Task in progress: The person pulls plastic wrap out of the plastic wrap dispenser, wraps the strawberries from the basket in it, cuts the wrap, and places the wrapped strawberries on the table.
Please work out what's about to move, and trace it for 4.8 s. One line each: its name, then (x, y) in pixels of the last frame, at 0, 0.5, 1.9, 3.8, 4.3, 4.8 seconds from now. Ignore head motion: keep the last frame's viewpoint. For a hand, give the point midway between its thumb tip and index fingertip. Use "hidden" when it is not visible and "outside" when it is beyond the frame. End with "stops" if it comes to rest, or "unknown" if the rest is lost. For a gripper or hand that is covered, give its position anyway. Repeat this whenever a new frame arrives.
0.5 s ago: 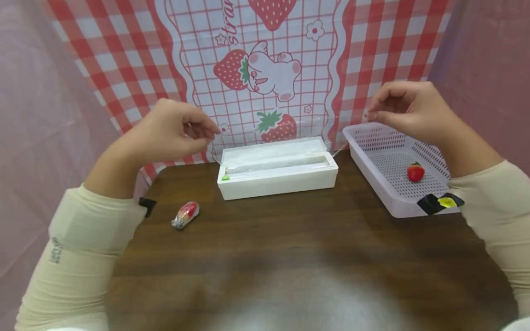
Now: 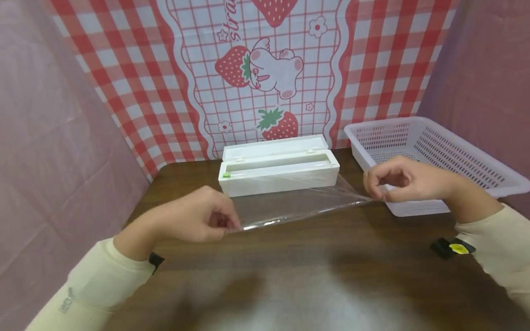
clear plastic wrap sheet: (291, 197) (287, 223) stops
left hand: (239, 230) (244, 266) (260, 261) (284, 255) stops
right hand: (383, 199) (364, 251) (360, 248) (409, 171) unknown

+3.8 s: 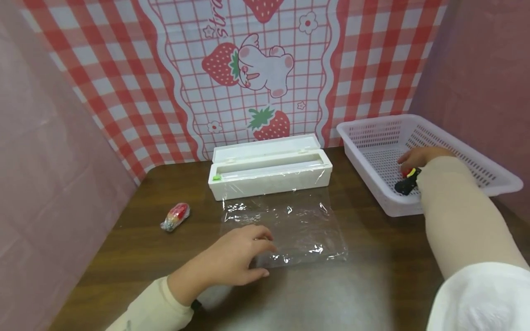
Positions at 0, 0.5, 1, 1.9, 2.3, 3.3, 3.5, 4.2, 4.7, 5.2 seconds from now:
red and yellow strawberry: (407, 171) hidden hidden (383, 151) (364, 158) (307, 194) (297, 203) (278, 234) stops

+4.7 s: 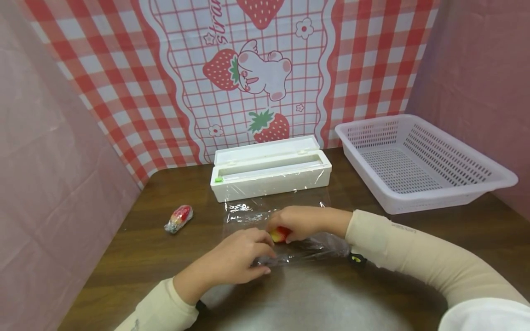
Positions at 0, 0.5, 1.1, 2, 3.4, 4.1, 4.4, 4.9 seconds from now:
left hand: (277, 262) (277, 263) (246, 270) (228, 267) (234, 242) (229, 246) (231, 244) (248, 232)
right hand: (282, 237) (281, 239) (320, 245) (348, 250) (344, 229) (345, 230) (345, 228) (315, 230)

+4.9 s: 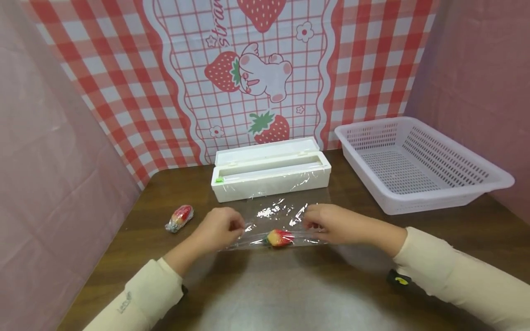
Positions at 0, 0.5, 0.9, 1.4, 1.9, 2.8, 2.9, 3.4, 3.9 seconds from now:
clear plastic wrap sheet: (278, 215) (277, 208) (277, 205) (278, 202) (275, 199) stops
red and yellow strawberry: (280, 238) (280, 237) (281, 236) (280, 224) (279, 220) (276, 203) stops
left hand: (248, 232) (280, 240) (281, 234) (278, 216) (278, 223) (277, 199) (277, 198) (274, 196) (231, 179)
right hand: (315, 230) (292, 239) (292, 231) (290, 218) (289, 222) (287, 198) (287, 198) (284, 197) (268, 188)

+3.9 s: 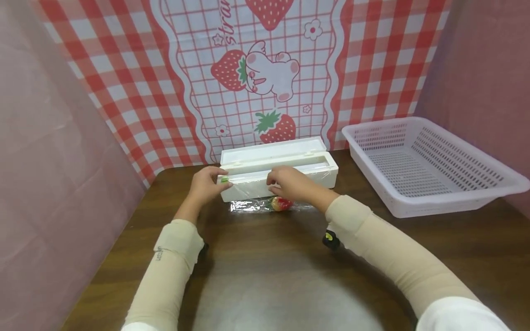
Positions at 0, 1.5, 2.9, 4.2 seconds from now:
right hand: (274, 188) (229, 183) (246, 178) (252, 177)

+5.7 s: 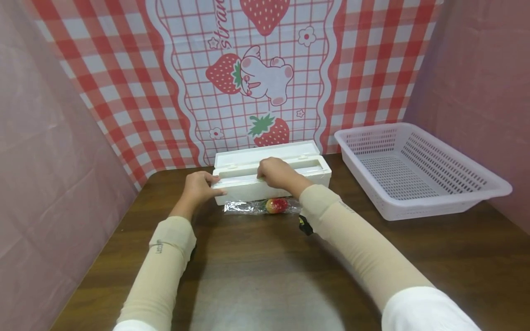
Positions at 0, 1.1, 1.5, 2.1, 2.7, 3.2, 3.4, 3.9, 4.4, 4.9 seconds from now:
right hand: (265, 177) (272, 177) (275, 176) (280, 176) (287, 175) (291, 175) (292, 175) (298, 174) (301, 174) (302, 174)

